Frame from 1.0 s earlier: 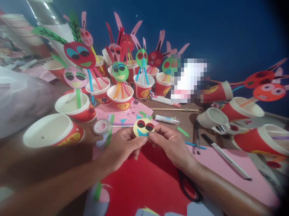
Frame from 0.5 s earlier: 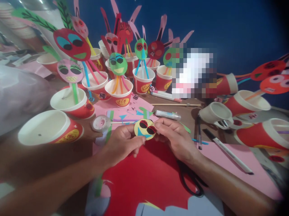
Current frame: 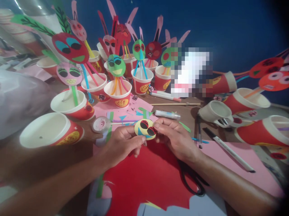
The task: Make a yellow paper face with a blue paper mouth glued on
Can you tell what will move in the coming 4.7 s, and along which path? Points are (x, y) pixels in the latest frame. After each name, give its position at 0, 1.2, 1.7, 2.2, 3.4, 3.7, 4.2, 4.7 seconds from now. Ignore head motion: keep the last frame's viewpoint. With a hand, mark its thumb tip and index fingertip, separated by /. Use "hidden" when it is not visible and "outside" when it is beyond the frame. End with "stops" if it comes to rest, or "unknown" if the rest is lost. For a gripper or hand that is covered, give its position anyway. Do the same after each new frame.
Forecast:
yellow paper face with blue mouth: (145, 130) (142, 124) (138, 128) stops
left hand: (144, 137)/(145, 143) (144, 132)/(144, 137) (143, 129)/(143, 135) (143, 129)/(143, 136) stops
right hand: (154, 124)/(155, 133) (151, 130)/(153, 130) (149, 133)/(149, 134) (149, 134)/(148, 134) (149, 133)/(148, 133) (149, 133)/(148, 134) (149, 132)/(149, 132) (150, 131)/(151, 133)

